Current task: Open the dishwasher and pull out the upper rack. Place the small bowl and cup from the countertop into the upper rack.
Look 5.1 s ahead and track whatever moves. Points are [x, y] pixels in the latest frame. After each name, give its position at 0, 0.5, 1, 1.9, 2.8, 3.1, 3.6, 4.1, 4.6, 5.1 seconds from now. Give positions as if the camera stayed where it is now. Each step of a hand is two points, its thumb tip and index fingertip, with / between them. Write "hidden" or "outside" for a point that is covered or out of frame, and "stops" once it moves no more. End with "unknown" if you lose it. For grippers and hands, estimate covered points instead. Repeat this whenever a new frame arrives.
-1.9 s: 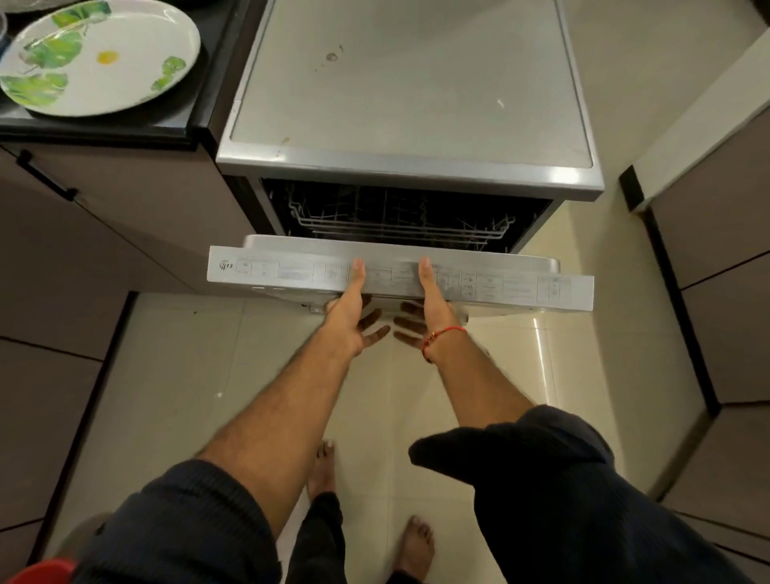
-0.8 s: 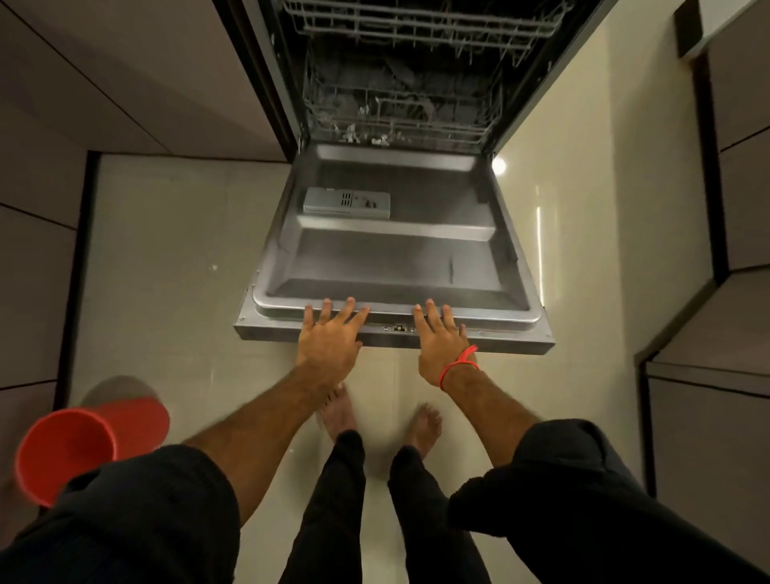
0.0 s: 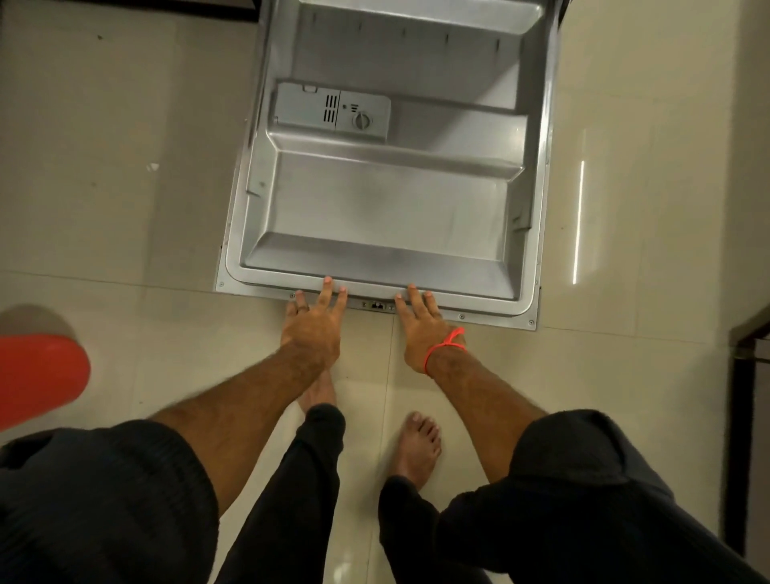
left hand: [330, 337]/[340, 283] [338, 331]/[345, 287] [337, 317]/[339, 262] outside outside outside outside [251, 106]/[313, 33] [160, 47]/outside unknown
right hand: [425, 343]/[401, 294] [420, 340]/[399, 297] [409, 314]/[401, 271] outside outside outside outside [530, 87]/[535, 93] [592, 65]/[561, 6] unknown

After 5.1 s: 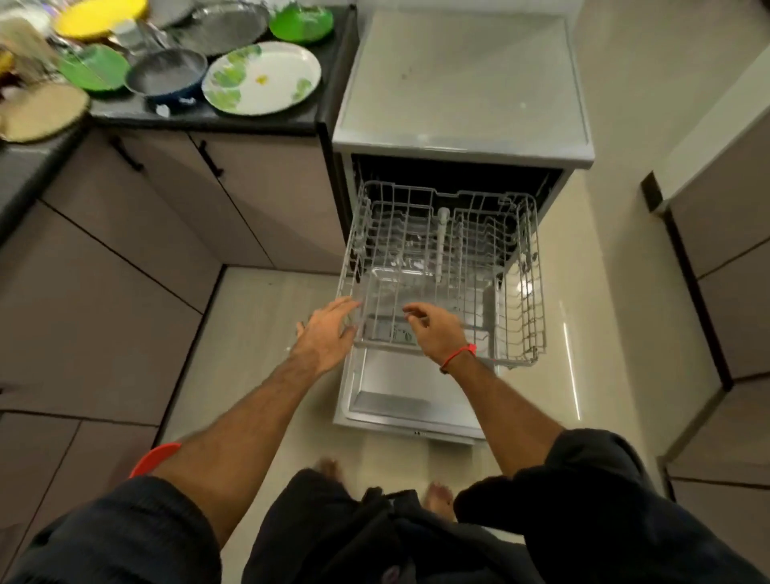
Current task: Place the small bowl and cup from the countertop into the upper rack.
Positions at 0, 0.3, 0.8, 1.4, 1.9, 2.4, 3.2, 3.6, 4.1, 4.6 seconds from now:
white floral bowl: hidden outside outside outside outside outside outside outside [182, 126] [407, 245]
left hand: [349, 321]/[356, 295] [277, 278]/[286, 250] [176, 216]/[180, 190] [124, 167]/[117, 140] [77, 133]/[66, 109] outside outside outside [141, 90]/[170, 125] [390, 199]/[385, 212]
right hand: [409, 314]/[402, 308] [347, 264]/[342, 257] [251, 209]/[248, 199] [181, 138]/[175, 126] [129, 107]/[126, 99] [15, 107]/[9, 98] outside outside [151, 110]/[178, 99] [403, 229]/[420, 237]

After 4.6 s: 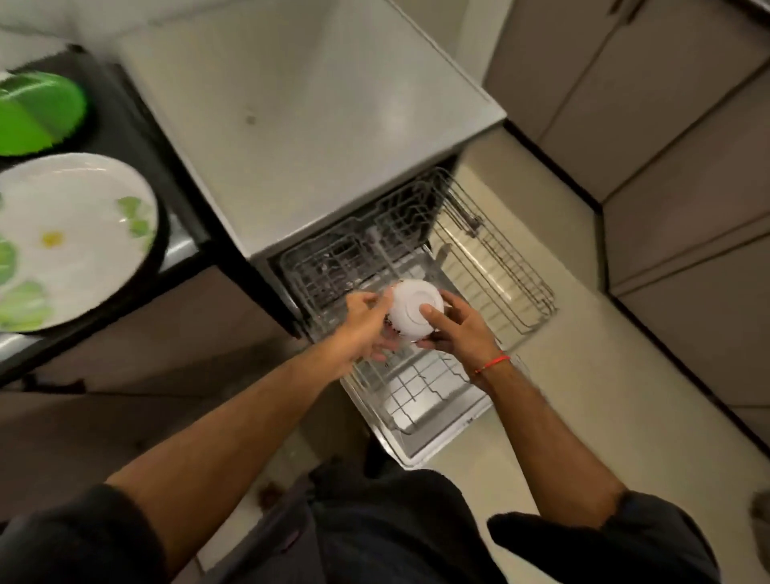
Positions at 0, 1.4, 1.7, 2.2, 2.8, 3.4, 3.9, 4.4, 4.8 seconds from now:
white floral bowl: [414, 308] [503, 298] stops
steel cup with long handle: outside outside outside outside outside outside [378, 310] [475, 305] [475, 303]
left hand: [396, 291]/[383, 300] [386, 311]/[383, 309] [201, 344]/[201, 334] outside outside outside [345, 299]/[354, 315] [428, 305]/[418, 319] [407, 300]/[404, 314]
right hand: [427, 310]/[435, 298] [445, 303]/[444, 295] [239, 334]/[227, 331] outside outside outside [434, 342]/[422, 342] [501, 339]/[493, 338] [496, 335]/[504, 324]

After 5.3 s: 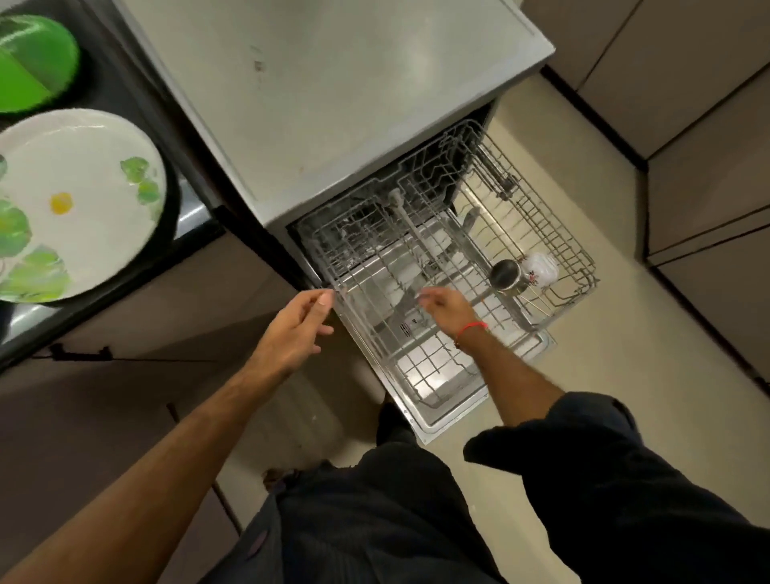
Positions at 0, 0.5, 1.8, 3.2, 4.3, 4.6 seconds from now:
white floral bowl: hidden hidden outside [506, 226] [500, 223] [500, 223]
left hand: [323, 295]/[333, 291] outside outside [469, 233]/[470, 237] [263, 280]/[273, 273] outside/[6, 394]
right hand: [425, 304]/[419, 296] outside outside [512, 219]/[515, 236] [306, 278]/[298, 273] [59, 373]/[47, 366]

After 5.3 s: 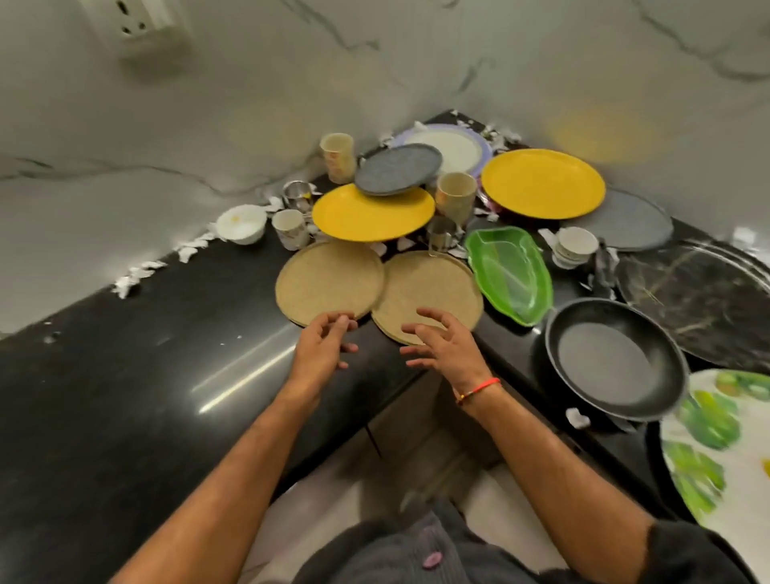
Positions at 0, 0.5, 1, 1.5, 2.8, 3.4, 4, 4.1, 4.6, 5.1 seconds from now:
white scalloped bowl: [242, 224] [242, 224] [244, 219] [354, 282] outside outside outside outside outside outside
left hand: [340, 316]/[347, 314] [283, 266]/[282, 262] [254, 244]/[252, 241] [335, 269]/[351, 276] outside outside outside outside outside outside
right hand: [416, 324]/[416, 310] [368, 286]/[369, 271] [358, 287]/[354, 275] [433, 323]/[433, 309] outside outside outside outside outside outside

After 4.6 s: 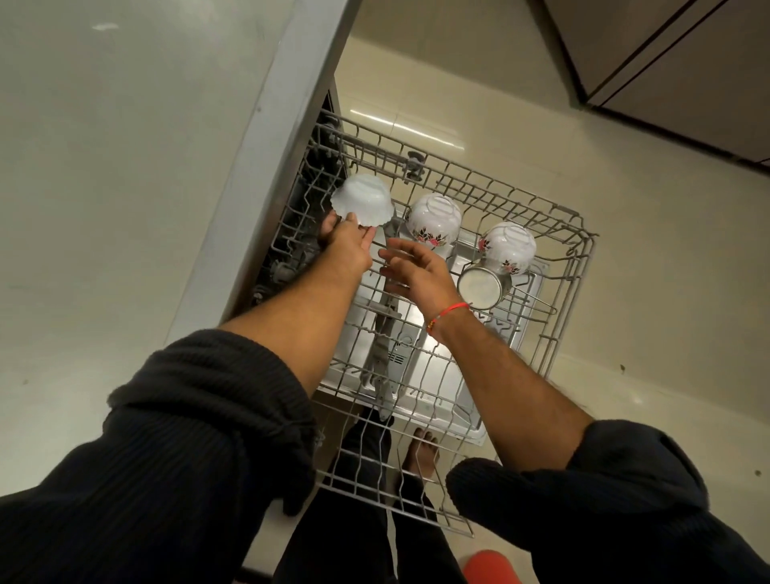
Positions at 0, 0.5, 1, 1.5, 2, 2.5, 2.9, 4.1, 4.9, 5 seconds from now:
left hand: [356, 225]/[347, 217] [354, 279]/[343, 258] [316, 528]/[308, 508] outside outside outside outside outside outside outside/[470, 566]
right hand: [396, 266]/[389, 247] [399, 308]/[388, 285] [396, 496]/[365, 487] outside outside outside outside outside outside outside/[520, 556]

